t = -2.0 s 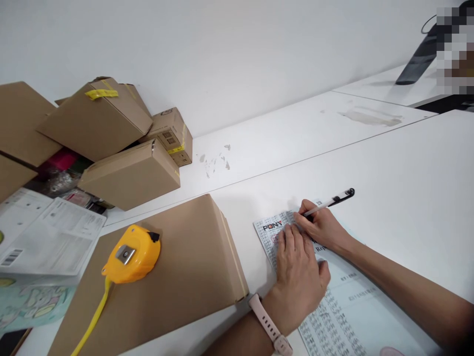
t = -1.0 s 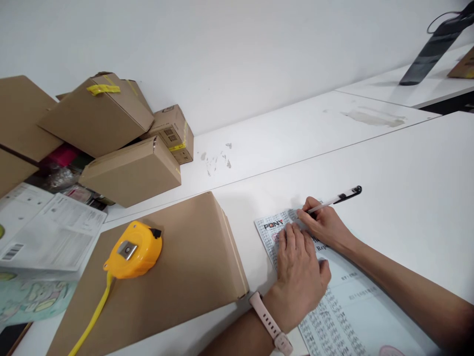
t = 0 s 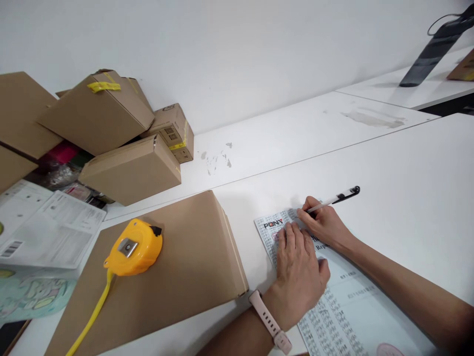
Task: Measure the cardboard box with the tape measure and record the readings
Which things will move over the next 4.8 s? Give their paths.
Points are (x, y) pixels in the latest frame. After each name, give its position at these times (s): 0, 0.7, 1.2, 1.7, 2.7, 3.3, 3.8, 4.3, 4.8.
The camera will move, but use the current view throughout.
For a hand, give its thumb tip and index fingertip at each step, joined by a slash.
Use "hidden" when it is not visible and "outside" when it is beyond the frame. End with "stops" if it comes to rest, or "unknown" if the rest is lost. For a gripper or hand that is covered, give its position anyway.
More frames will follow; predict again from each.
yellow tape measure: (136, 248) (136, 248) (136, 248) (136, 248) (136, 248) (120, 311) (55, 327) (29, 300) (71, 273)
black and white pen: (331, 202) (332, 201) (333, 200) (331, 201) (283, 255) stops
left hand: (327, 257)/(303, 229) (327, 258)/(304, 229) (327, 257)/(303, 230) (327, 257)/(303, 229) (187, 284)/(174, 264) outside/(133, 281) outside/(70, 304) outside/(28, 301) (51, 269)/(79, 259)
right hand: (297, 211)/(306, 216) (299, 211)/(308, 216) (300, 211)/(308, 215) (299, 210)/(308, 215) (304, 206)/(295, 197) (276, 237)/(257, 242) (121, 295)/(194, 288) (210, 229)/(233, 242) unknown

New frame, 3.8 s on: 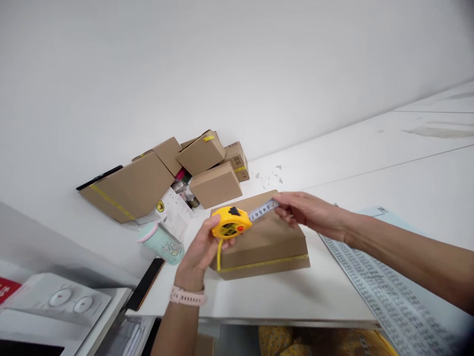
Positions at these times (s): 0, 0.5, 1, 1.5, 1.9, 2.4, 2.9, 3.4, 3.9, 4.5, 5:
yellow tape measure: (230, 222) (192, 232) (196, 231) (195, 231) (229, 301) (266, 272) (278, 283) (193, 319) (191, 285) (280, 305) (293, 303)
flat cardboard box with yellow tape: (259, 240) (259, 240) (259, 240) (259, 240) (259, 240) (259, 240) (259, 240) (259, 240) (257, 232) (254, 221) (256, 220)
left hand: (222, 215)/(232, 217) (188, 223)/(193, 231) (193, 224)/(200, 224) (191, 222)/(199, 225) (221, 320)/(242, 276) (252, 259)/(270, 257) (264, 275)/(288, 271) (201, 317)/(188, 283) (194, 283)/(196, 258) (285, 322)/(269, 266) (311, 322)/(286, 270)
right hand: (272, 194)/(288, 211) (284, 203)/(298, 217) unknown

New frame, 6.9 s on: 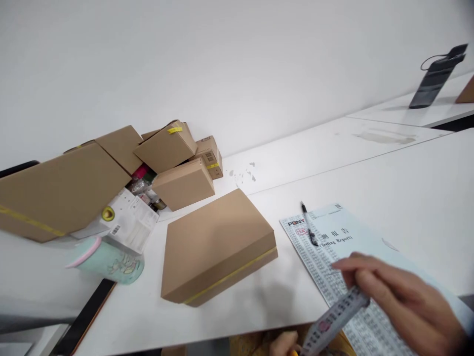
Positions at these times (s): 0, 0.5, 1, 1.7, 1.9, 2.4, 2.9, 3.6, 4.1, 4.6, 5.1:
yellow tape measure: hidden (206, 275) (197, 230) (193, 231) stops
black and white pen: (309, 224) (309, 224) (324, 194) (348, 199) (344, 196) (343, 201) (342, 201) (342, 200) stops
right hand: (348, 274)/(328, 269) (319, 209)/(302, 209) (315, 201)/(315, 206) (315, 209)/(322, 214) (316, 209)/(327, 215) stops

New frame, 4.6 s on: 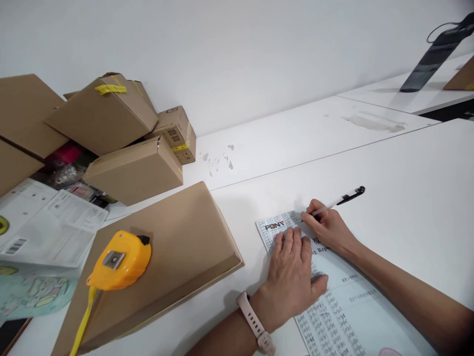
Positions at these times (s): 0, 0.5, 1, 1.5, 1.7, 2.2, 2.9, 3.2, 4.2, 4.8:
yellow tape measure: (121, 261) (121, 261) (121, 261) (121, 261) (121, 261) (121, 261) (121, 261) (121, 261) (145, 338) (28, 306)
black and white pen: (335, 204) (334, 204) (334, 203) (334, 203) (337, 202) (338, 202) (346, 206) (321, 228) (292, 273) (292, 273)
right hand: (301, 214)/(312, 219) (300, 213)/(311, 219) (301, 214)/(311, 219) (302, 214)/(312, 220) (303, 213)/(313, 218) (303, 213)/(313, 218) (304, 208)/(311, 213) (311, 214)/(297, 207) (235, 263)/(218, 291) (201, 206)/(223, 213)

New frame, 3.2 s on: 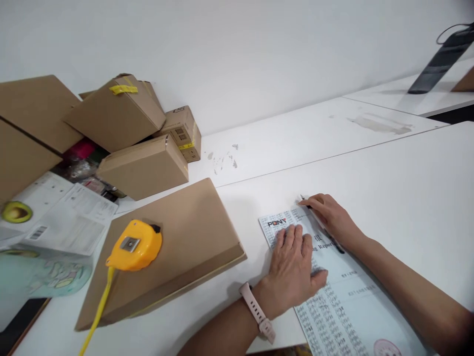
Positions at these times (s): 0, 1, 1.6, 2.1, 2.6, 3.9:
yellow tape measure: (136, 246) (177, 283) (75, 268) (87, 258) (86, 259) outside
black and white pen: (323, 225) (293, 264) (293, 264) (293, 264) (293, 264) hidden
left hand: (332, 272)/(312, 236) outside/(156, 272) (21, 274)/(66, 274) (60, 257)/(84, 250) (55, 258)/(83, 249) outside/(191, 311)
right hand: (314, 212)/(300, 205) (243, 240)/(226, 271) (211, 198)/(230, 206) (204, 210)/(221, 220) unknown

